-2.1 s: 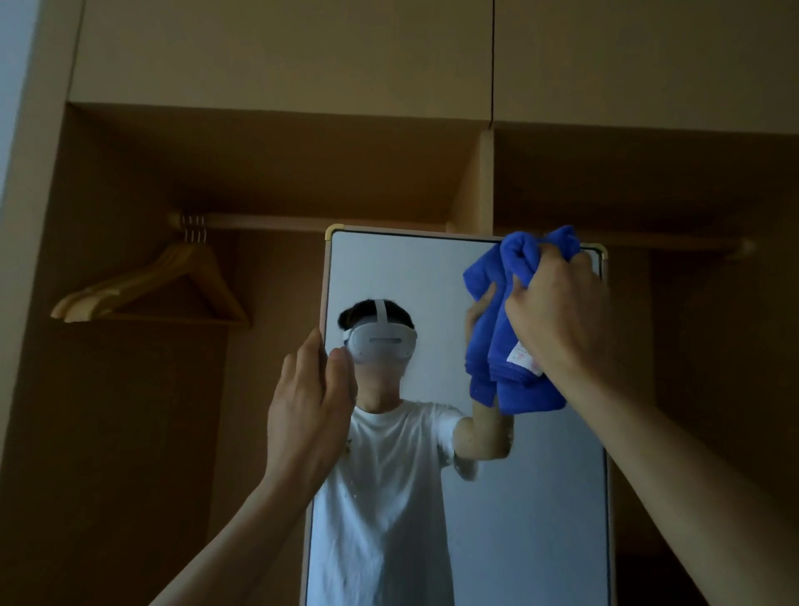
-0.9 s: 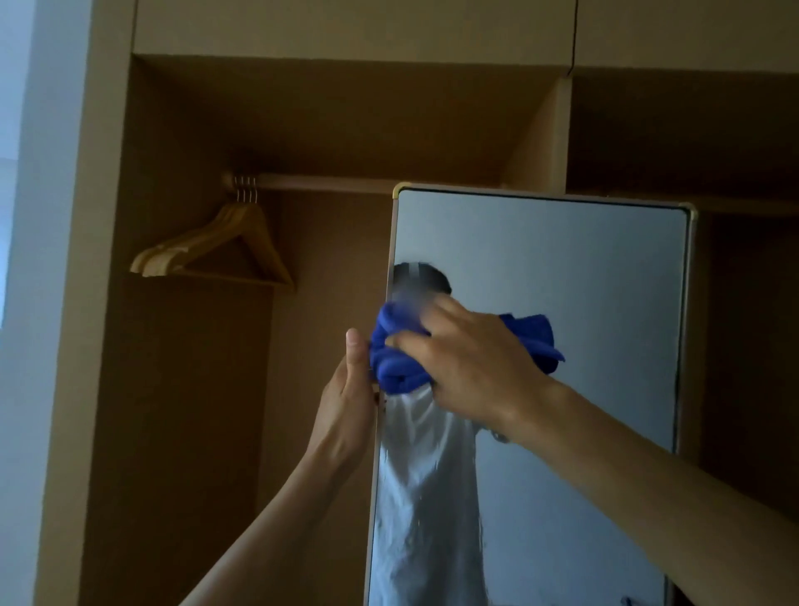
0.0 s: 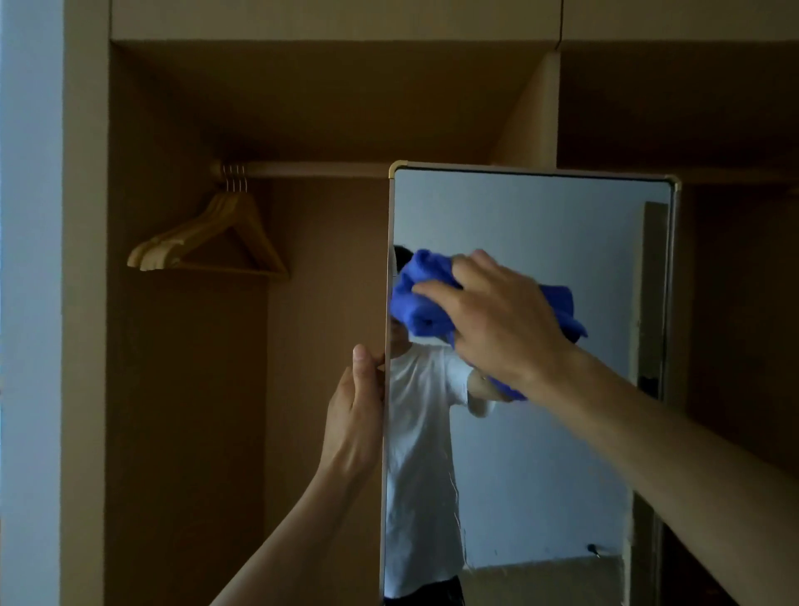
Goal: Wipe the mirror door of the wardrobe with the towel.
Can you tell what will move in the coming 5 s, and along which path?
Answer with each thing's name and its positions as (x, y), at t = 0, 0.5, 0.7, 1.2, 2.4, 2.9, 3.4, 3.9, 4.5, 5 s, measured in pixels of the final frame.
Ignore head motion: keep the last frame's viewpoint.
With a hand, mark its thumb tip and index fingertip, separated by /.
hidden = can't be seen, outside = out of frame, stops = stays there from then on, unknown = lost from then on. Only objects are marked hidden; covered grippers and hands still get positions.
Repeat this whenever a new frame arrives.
blue towel: (462, 312) (468, 319) (491, 284) (530, 292) (579, 296) (562, 299) (546, 299) (563, 301) (575, 334) (595, 372)
left hand: (351, 342)/(405, 360) (371, 354)/(403, 381) (376, 357)/(412, 387) (412, 369)/(420, 377) (425, 386)/(383, 358) (421, 387)/(385, 362) (430, 388)/(388, 365) (430, 388)/(386, 365) (434, 393)/(380, 365) (449, 394)/(378, 369)
right hand: (456, 324)/(431, 293) (463, 335)/(438, 311) (486, 303)/(461, 280) (524, 290)/(499, 269) (577, 298)/(551, 278) (559, 296)/(536, 278) (549, 300)/(531, 286) (561, 302)/(541, 287) (572, 331)/(545, 301) (605, 389)/(569, 366)

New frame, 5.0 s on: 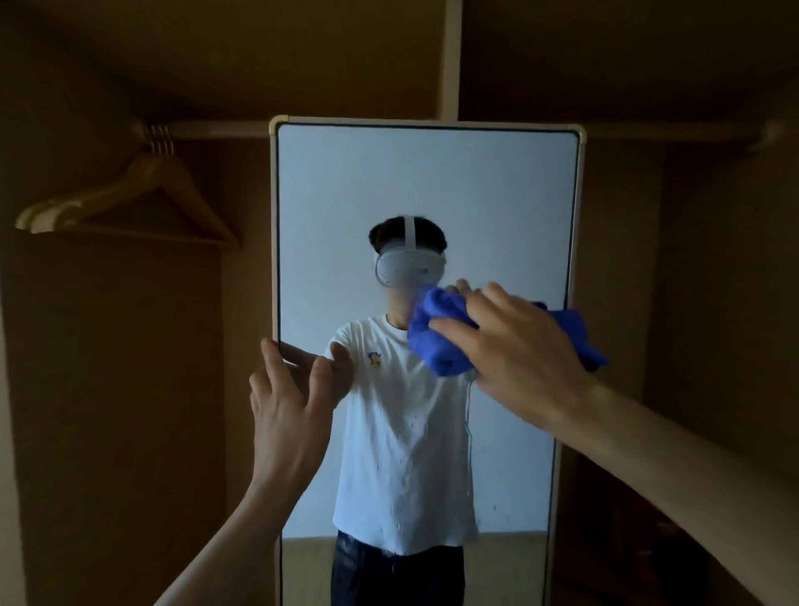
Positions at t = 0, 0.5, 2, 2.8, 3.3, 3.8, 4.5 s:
blue towel: (481, 335) (492, 360) (495, 334) (556, 299) (572, 321) (564, 358) (590, 318)
left hand: (328, 357)/(268, 333) (331, 362)/(269, 338) (333, 347)/(271, 321) (341, 353)/(274, 326) (344, 355)/(275, 327) (338, 361)/(273, 330) (333, 362)/(273, 331)
right hand: (490, 352)/(454, 329) (498, 366)/(463, 356) (498, 356)/(462, 334) (548, 302)/(513, 267) (572, 329)/(537, 300) (567, 358)/(535, 314) (581, 285)/(571, 269)

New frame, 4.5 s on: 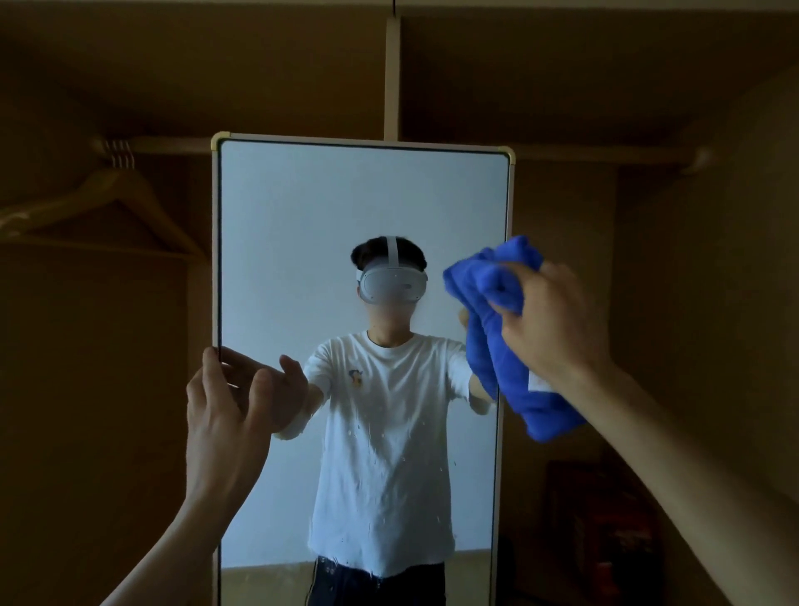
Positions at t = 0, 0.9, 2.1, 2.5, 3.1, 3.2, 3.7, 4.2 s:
blue towel: (518, 327) (396, 332) (501, 348) (435, 379) (304, 394) (291, 387) (268, 387) (264, 415)
left hand: (267, 372)/(213, 342) (216, 359)/(216, 336) unknown
right hand: (509, 296)/(501, 281) (388, 309)/(390, 276) (492, 319)/(509, 284) (426, 376)/(412, 324) (297, 399)/(267, 357) (285, 396)/(254, 354) (271, 402)/(240, 371) (262, 433)/(232, 395)

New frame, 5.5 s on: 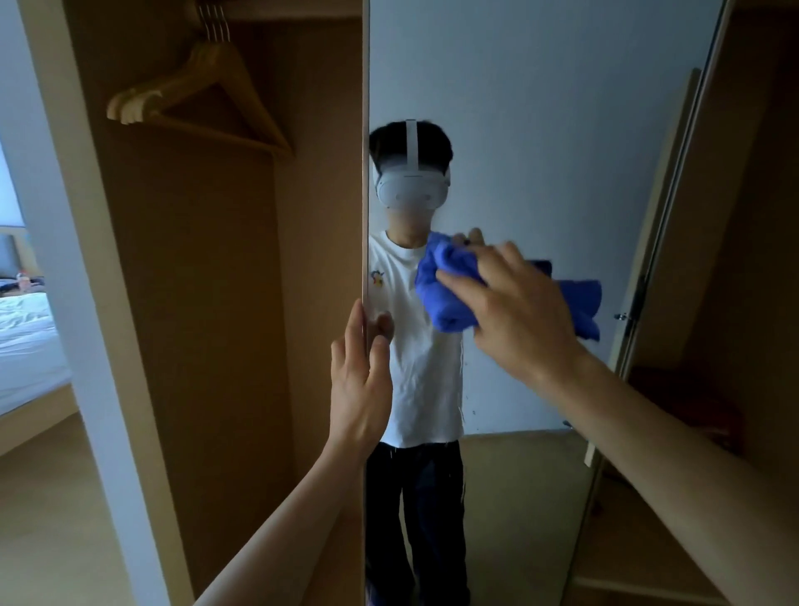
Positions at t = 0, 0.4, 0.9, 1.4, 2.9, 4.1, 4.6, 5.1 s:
blue towel: (487, 294) (510, 301) (515, 339) (540, 356) (629, 326) (633, 323) (537, 324) (388, 324)
left hand: (377, 336)/(359, 299) (385, 337)/(359, 302) (392, 344)/(359, 310) (404, 344)/(362, 313) (402, 352)/(361, 318) (391, 318)/(363, 294) (374, 325)/(364, 294) (340, 300)/(387, 313)
right hand: (490, 307)/(455, 272) (507, 310)/(476, 273) (513, 344)/(480, 323) (543, 360)/(501, 335) (632, 342)/(606, 293) (619, 307)/(642, 269) (526, 314)/(536, 272) (384, 313)/(378, 276)

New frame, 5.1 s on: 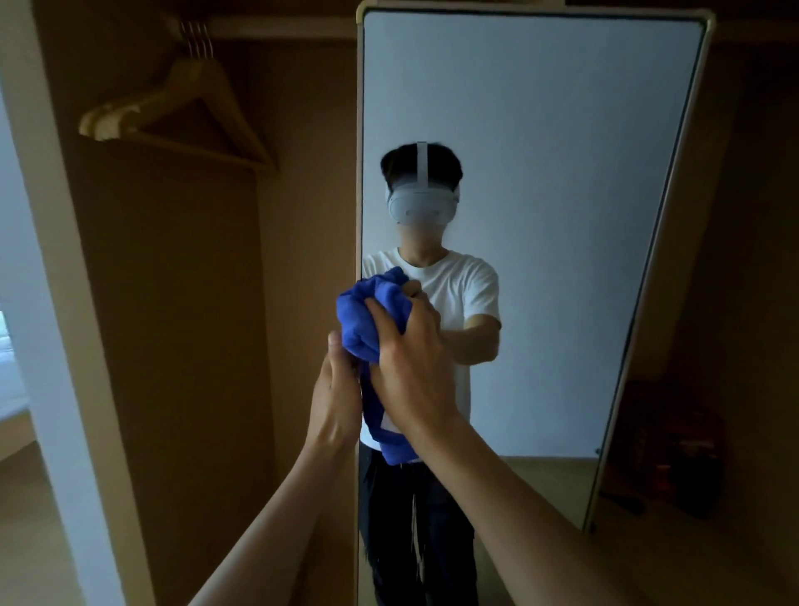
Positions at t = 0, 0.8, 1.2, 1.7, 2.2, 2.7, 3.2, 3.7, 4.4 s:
blue towel: (381, 350) (622, 379) (504, 400) (420, 416) (419, 398) (435, 390) (460, 434) (481, 466) (542, 436)
left hand: (331, 327)/(379, 337) (354, 388)/(355, 360) (360, 420)/(363, 382) (332, 416)/(367, 398) (331, 419)/(358, 396) (343, 430)/(361, 403) (350, 443)/(365, 418) (374, 474)/(356, 430) (389, 473)/(351, 438)
right hand: (377, 338)/(369, 299) (617, 366)/(636, 339) (512, 421)/(480, 369) (408, 424)/(384, 405) (418, 408)/(392, 388) (440, 401)/(408, 363) (455, 440)/(426, 407) (480, 474)/(445, 442) (541, 447)/(505, 406)

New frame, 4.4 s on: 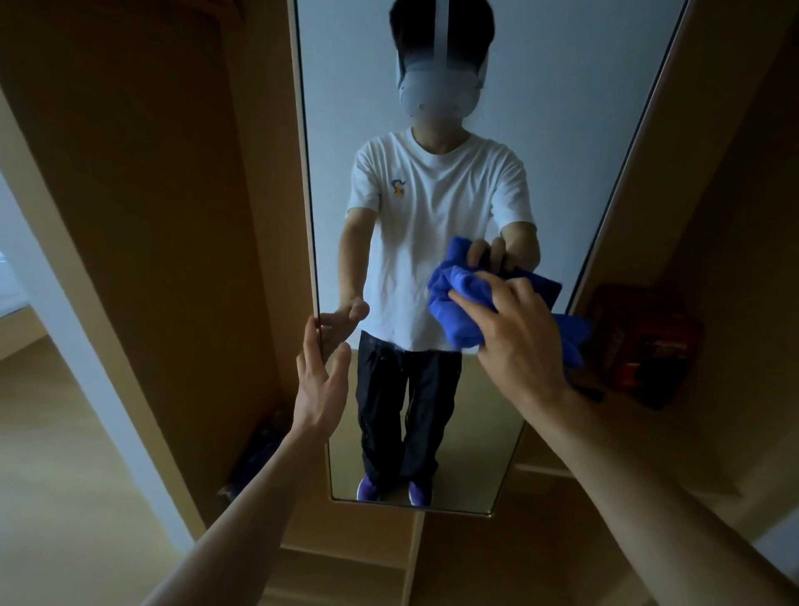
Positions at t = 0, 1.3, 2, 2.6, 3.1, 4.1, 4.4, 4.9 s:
blue towel: (493, 315) (540, 329) (546, 377) (550, 361) (549, 328) (323, 348) (371, 338) (529, 339)
left hand: (344, 343)/(312, 312) (353, 336)/(310, 315) (366, 344)/(312, 316) (362, 353)/(320, 317) (354, 349)/(326, 315) (303, 331)/(331, 335) (291, 327)/(321, 327) (306, 332)/(323, 330)
right hand: (491, 325)/(460, 285) (532, 336)/(504, 299) (545, 394)/(516, 357) (550, 363)/(532, 322) (543, 327)/(559, 287) (310, 340)/(309, 298) (367, 341)/(364, 294) (525, 337)/(541, 297)

